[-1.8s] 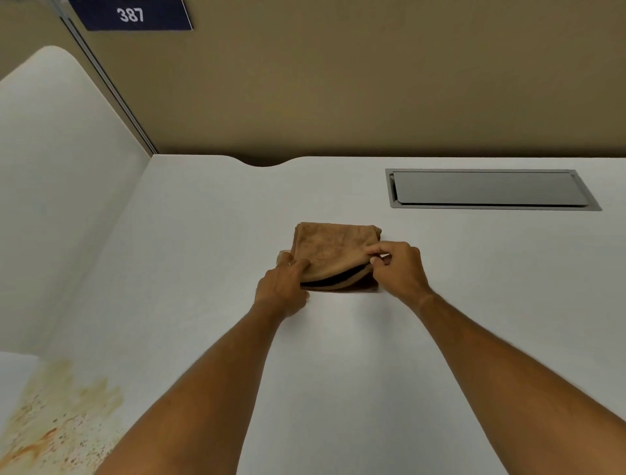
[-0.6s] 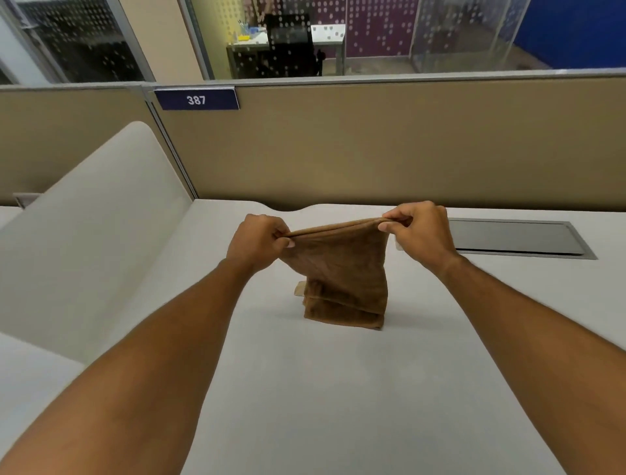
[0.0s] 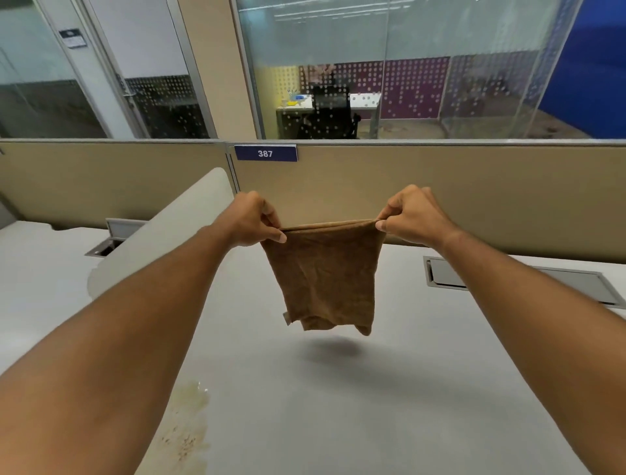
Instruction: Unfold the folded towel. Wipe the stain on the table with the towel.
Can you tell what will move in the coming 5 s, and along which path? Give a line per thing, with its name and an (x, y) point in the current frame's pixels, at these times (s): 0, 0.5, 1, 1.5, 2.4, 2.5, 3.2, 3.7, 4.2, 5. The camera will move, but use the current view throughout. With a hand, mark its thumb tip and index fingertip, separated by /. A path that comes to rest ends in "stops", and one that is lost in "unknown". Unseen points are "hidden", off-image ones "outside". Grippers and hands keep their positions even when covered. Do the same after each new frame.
brown towel: (328, 276) (228, 294) (167, 298) (133, 375) (140, 427) (148, 421) (175, 411) (171, 416) (162, 408) (159, 403)
left hand: (281, 237)/(277, 231) (195, 247)/(191, 240) (145, 263)/(143, 255) (115, 352)/(114, 346) (78, 440)/(89, 407) (81, 432)/(89, 400) (88, 430)/(92, 399) (86, 430)/(91, 397) (89, 427)/(93, 392) (91, 426)/(94, 392)
right hand: (379, 223)/(376, 223) (292, 242)/(287, 242) (230, 261)/(227, 263) (200, 362)/(197, 359) (138, 454)/(171, 438) (133, 440)/(179, 402) (177, 379)/(197, 358) (171, 390)/(190, 371) (154, 387)/(174, 364) (151, 375)/(164, 355)

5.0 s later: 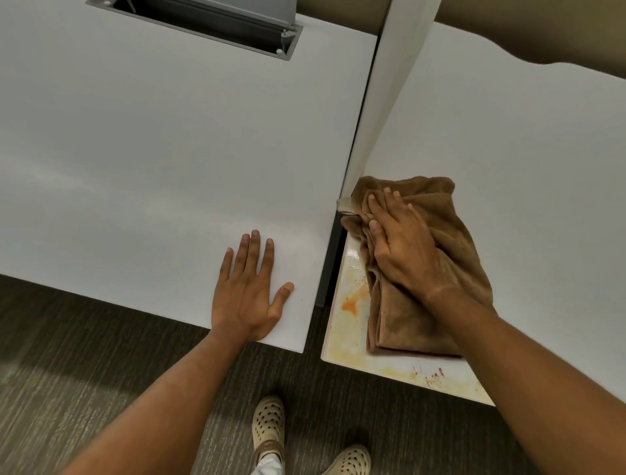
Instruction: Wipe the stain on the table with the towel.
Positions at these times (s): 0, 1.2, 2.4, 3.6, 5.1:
brown towel: (421, 264) (424, 317) (483, 352) (453, 316) (400, 290)
right hand: (373, 224)/(373, 197) (372, 304)/(377, 265) (446, 344)/(488, 322) (406, 282)/(428, 251) (347, 261)/(342, 227)

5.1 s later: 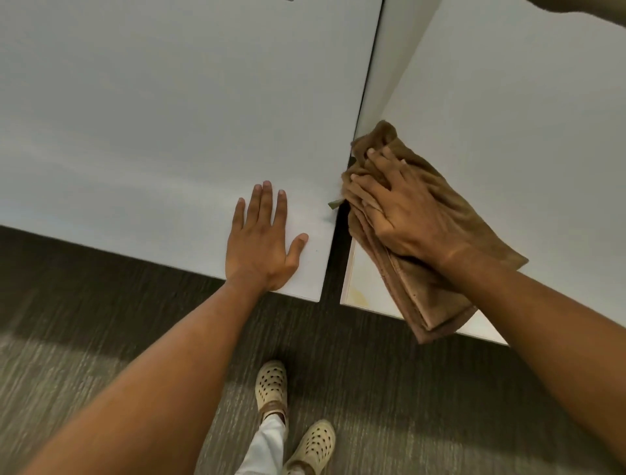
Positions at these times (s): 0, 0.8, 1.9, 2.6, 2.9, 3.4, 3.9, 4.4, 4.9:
brown towel: (421, 233) (410, 245) (409, 247) (417, 280) (461, 294) (410, 278) (507, 306) (539, 322) (441, 275)
right hand: (367, 205)/(359, 173) (338, 236)/(348, 245) (341, 220)/(354, 233) (360, 317)/(337, 287) (402, 317)/(399, 273) (332, 294)/(328, 262) (459, 331)/(465, 287) (471, 333)/(480, 288) (390, 244)/(403, 207)

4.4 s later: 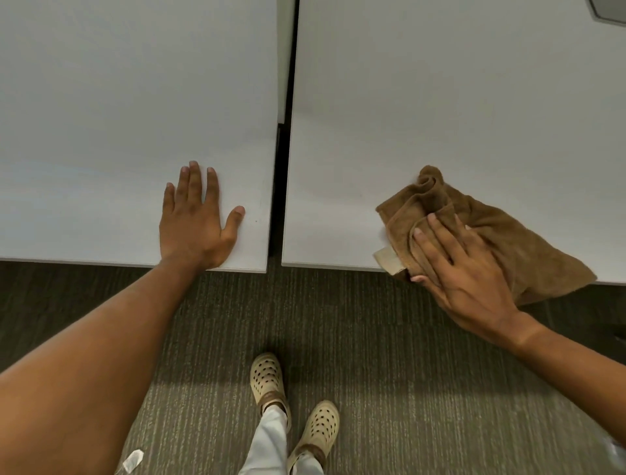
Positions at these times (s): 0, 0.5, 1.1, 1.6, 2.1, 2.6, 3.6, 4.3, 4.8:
brown towel: (474, 243) (376, 217) (370, 188) (352, 183) (344, 225) (345, 200) (362, 212) (372, 221) (345, 226)
right hand: (416, 269)/(420, 225) (321, 196)/(329, 159) (309, 174)/(313, 140) (285, 158)/(282, 148) (273, 273)/(290, 270) (283, 193)/(270, 180) (311, 215)/(306, 175) (337, 271)/(322, 237) (300, 266)/(294, 232)

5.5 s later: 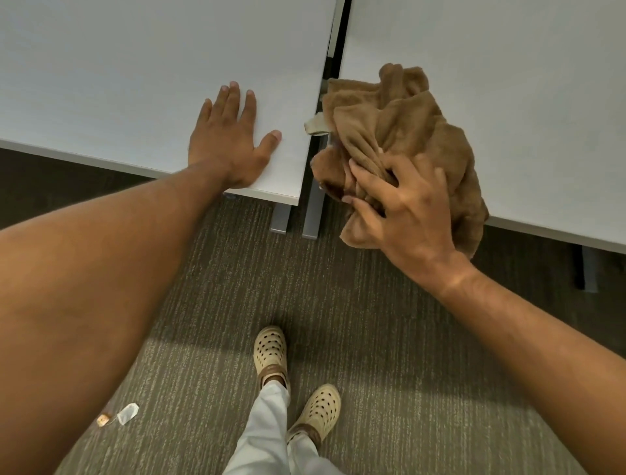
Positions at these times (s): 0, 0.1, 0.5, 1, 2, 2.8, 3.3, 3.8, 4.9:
brown towel: (401, 157) (408, 158) (402, 154) (513, 181) (374, 158) (366, 158) (420, 158) (400, 147) (414, 100)
left hand: (274, 130)/(247, 88) (275, 130)/(247, 88) (274, 130)/(246, 89) (275, 130)/(247, 88) (276, 128)/(246, 86) (275, 127)/(246, 85) (275, 127)/(246, 86) (274, 126)/(245, 85) (329, 173)/(318, 157)
right hand: (355, 199)/(363, 159) (363, 208)/(375, 154) (314, 194)/(331, 124) (456, 217)/(473, 158) (306, 171)/(314, 160) (314, 204)/(306, 204) (391, 168)/(380, 127) (369, 78)/(383, 43) (356, 171)/(354, 163)

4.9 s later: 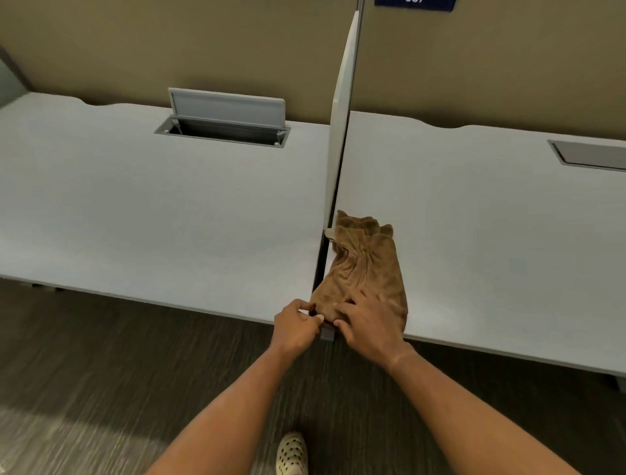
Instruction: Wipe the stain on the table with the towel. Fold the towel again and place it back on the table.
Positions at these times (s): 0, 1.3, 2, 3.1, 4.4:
brown towel: (364, 274) (368, 267) (393, 227) (552, 164) outside
left hand: (320, 317)/(313, 306) (337, 297)/(334, 287) (358, 181)/(356, 177) (516, 69)/(515, 62) (622, 34)/(625, 24)
right hand: (333, 318)/(335, 309) (372, 316)/(373, 292) (491, 215)/(465, 209) outside outside

